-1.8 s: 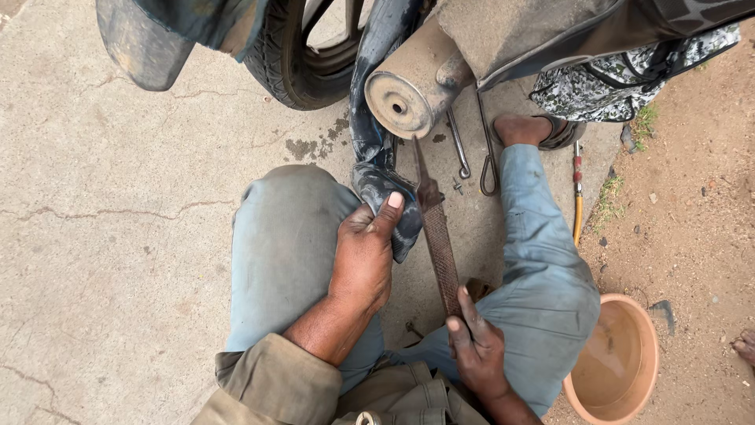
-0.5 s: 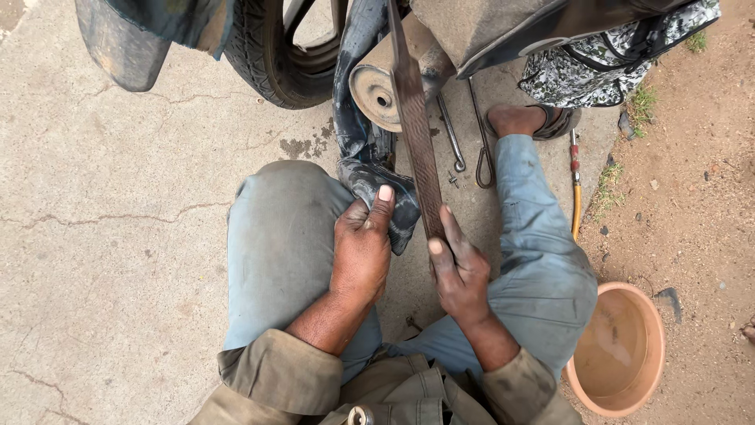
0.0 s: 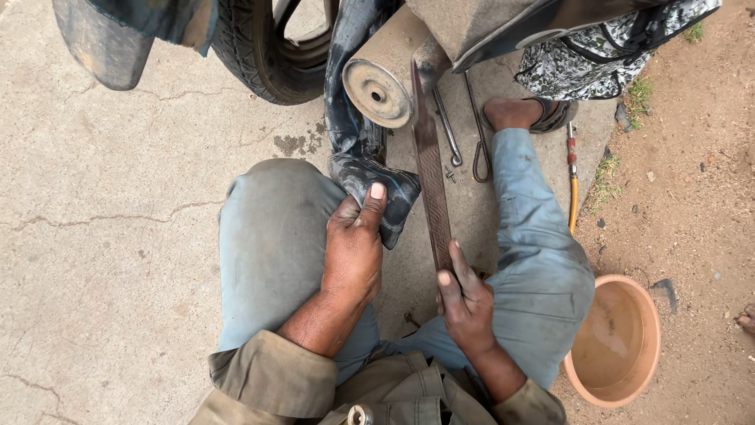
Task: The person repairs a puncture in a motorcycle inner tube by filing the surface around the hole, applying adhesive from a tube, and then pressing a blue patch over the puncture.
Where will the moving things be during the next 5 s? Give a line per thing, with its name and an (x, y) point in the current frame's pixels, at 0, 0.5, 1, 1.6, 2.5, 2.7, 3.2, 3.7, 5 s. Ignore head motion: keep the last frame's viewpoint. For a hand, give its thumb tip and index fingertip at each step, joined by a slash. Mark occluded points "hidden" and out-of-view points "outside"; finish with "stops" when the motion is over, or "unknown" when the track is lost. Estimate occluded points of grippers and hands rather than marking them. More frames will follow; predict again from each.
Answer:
rusty metal rasp file: (433, 191) (432, 226) (428, 235) (437, 234) (465, 231) (465, 214) (419, 181) (414, 173) (357, 102)
black rubber inner tube: (355, 168) (359, 165) (364, 166) (370, 169) (350, 163) (354, 165) (354, 164) (353, 167) (346, 156)
left hand: (376, 190)/(391, 196) (384, 197)/(396, 205) (387, 192)/(396, 203) (389, 189)/(391, 216) (359, 182)/(380, 197) (348, 178)/(372, 191) (394, 205)/(386, 196) (391, 217)/(383, 199) (365, 180)/(376, 194)
right hand: (444, 276)/(452, 244) (443, 300)/(454, 266) (443, 306)/(452, 273) (449, 307)/(456, 272) (460, 291)/(456, 290) (459, 294)/(462, 290) (428, 264)/(433, 253) (435, 259)/(443, 223) (393, 220)/(403, 183)

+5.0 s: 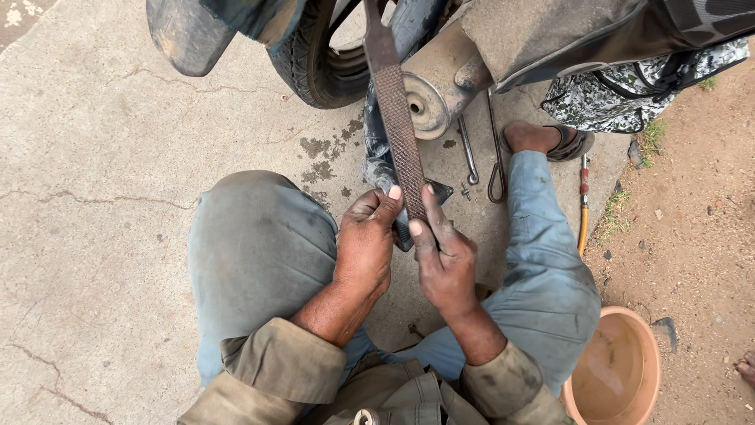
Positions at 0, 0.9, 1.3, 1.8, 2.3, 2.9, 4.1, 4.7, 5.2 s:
rusty metal rasp file: (396, 118) (445, 213) (430, 249) (422, 221) (405, 184) (419, 211) (433, 241) (437, 237) (430, 223)
black rubber inner tube: (380, 168) (395, 178) (394, 177) (388, 174) stops
right hand: (417, 233)/(430, 199) (452, 295)/(463, 263) (444, 316)/(456, 285) (435, 296)/(447, 263) (426, 278)/(439, 244) (432, 290)/(445, 260) (445, 309)/(454, 279) (448, 302)/(458, 271) (442, 294)/(455, 262)

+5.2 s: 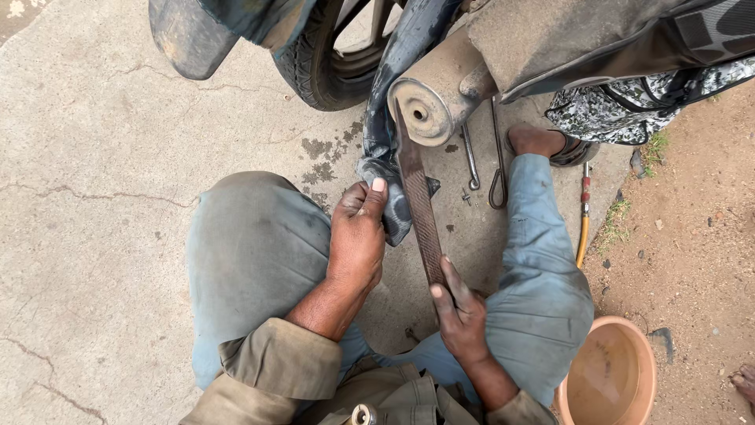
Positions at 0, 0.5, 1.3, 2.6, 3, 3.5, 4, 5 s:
rusty metal rasp file: (422, 216) (466, 238) (408, 111) (430, 220) (405, 143) (392, 99) (404, 95) (436, 160)
left hand: (380, 183)/(389, 201) (416, 229)/(385, 169) (377, 188)/(395, 186) (387, 180)/(402, 183) (384, 178)/(400, 183) (386, 183)/(402, 183) (386, 185)/(402, 187) (376, 176)/(394, 184)
right hand: (436, 287)/(449, 255) (465, 312)/(460, 305) (420, 210)/(435, 173) (441, 300)/(453, 265) (418, 255)/(435, 218) (416, 222)/(432, 184) (423, 221)/(438, 189) (446, 258)/(460, 226)

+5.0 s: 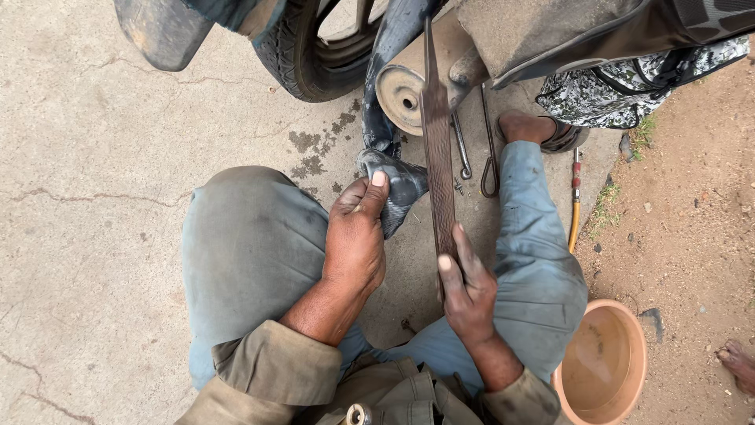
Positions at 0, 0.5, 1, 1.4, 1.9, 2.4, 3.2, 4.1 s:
rusty metal rasp file: (439, 159) (438, 219) (426, 215) (410, 102) (410, 85) (429, 108) (417, 186) (427, 120)
left hand: (379, 176)/(396, 184) (388, 183)/(403, 188) (394, 184)/(404, 195) (393, 182)/(405, 190) (394, 183)/(406, 197) (399, 185)/(408, 203) (395, 182)/(403, 200) (396, 184)/(405, 205)
right hand: (447, 259)/(461, 227) (446, 295)/(457, 267) (439, 296)/(454, 261) (425, 228)/(443, 192) (424, 216)/(440, 179) (431, 234)/(448, 198) (430, 285)/(444, 250) (431, 241)/(448, 207)

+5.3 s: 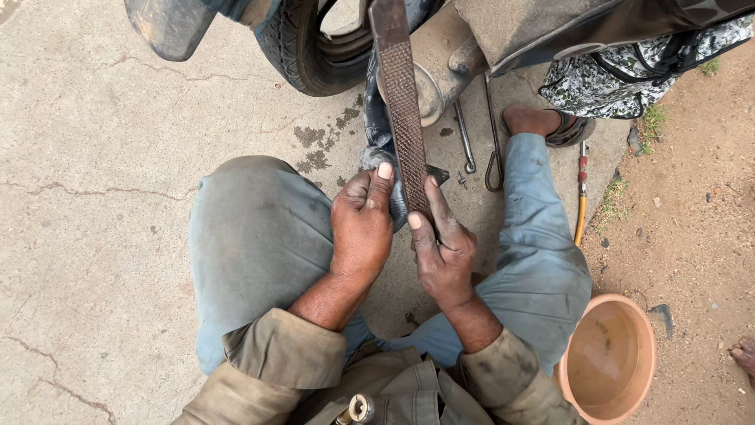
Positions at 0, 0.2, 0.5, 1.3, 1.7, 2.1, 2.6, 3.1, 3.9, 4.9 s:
rusty metal rasp file: (401, 100) (409, 207) (450, 182) (419, 125) (394, 82) (434, 194) (417, 147) (561, 212) (677, 286) (516, 273)
black rubber inner tube: (376, 155) (370, 155) (370, 153) (386, 153) (374, 150) (377, 148) (376, 148) (395, 158) (480, 186) (483, 197)
left hand: (384, 171)/(394, 191) (383, 172)/(393, 185) (370, 167)/(386, 185) (399, 206)/(388, 158) (400, 203)/(395, 161) (397, 203)/(390, 154) (372, 164)/(384, 158) (403, 195)/(412, 194) (503, 225)/(512, 223) (521, 266)/(530, 248)
right hand: (417, 222)/(432, 186) (428, 286)/(442, 252) (450, 270)/(456, 241) (435, 228)/(453, 191) (414, 206)/(428, 166) (445, 276)/(454, 244) (428, 240)/(446, 203) (468, 252)/(455, 255) (657, 313)/(623, 288) (516, 340)/(513, 310)

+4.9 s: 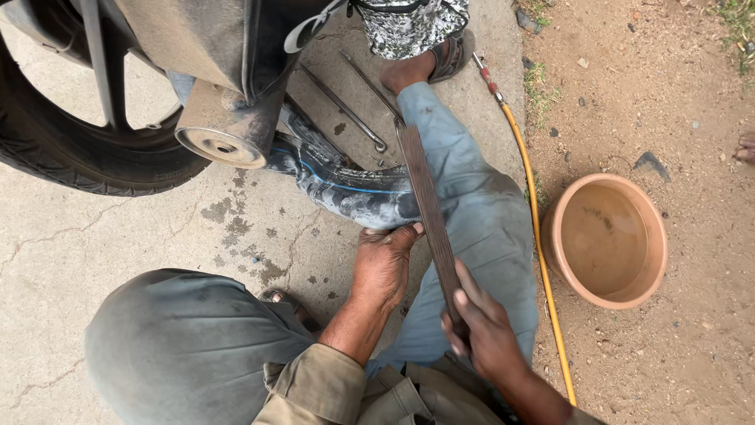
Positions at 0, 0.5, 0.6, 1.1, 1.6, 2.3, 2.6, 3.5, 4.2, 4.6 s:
rusty metal rasp file: (434, 230) (438, 242) (425, 181) (426, 216) (429, 236) (411, 169) (434, 252) (415, 177) (426, 241) (402, 176)
black rubber inner tube: (342, 192) (340, 192) (339, 190) (333, 189) (332, 192) (330, 194) (332, 196) (322, 197) stops
left hand: (418, 228)/(415, 207) (421, 226)/(417, 205) (421, 226)/(420, 207) (414, 220)/(409, 199) (409, 222)/(405, 203) (404, 226)/(402, 207) (402, 225)/(395, 204) (393, 224)/(388, 206) (390, 229)/(381, 210) (385, 226)/(379, 209)
right hand: (461, 294)/(456, 263) (465, 314)/(464, 282) (444, 253)/(443, 223) (447, 280)/(445, 250) (453, 302)/(448, 270) (432, 239)/(432, 205) (463, 311)/(458, 277) (436, 247)/(436, 215) (459, 305)/(454, 270) (427, 247)/(426, 214)

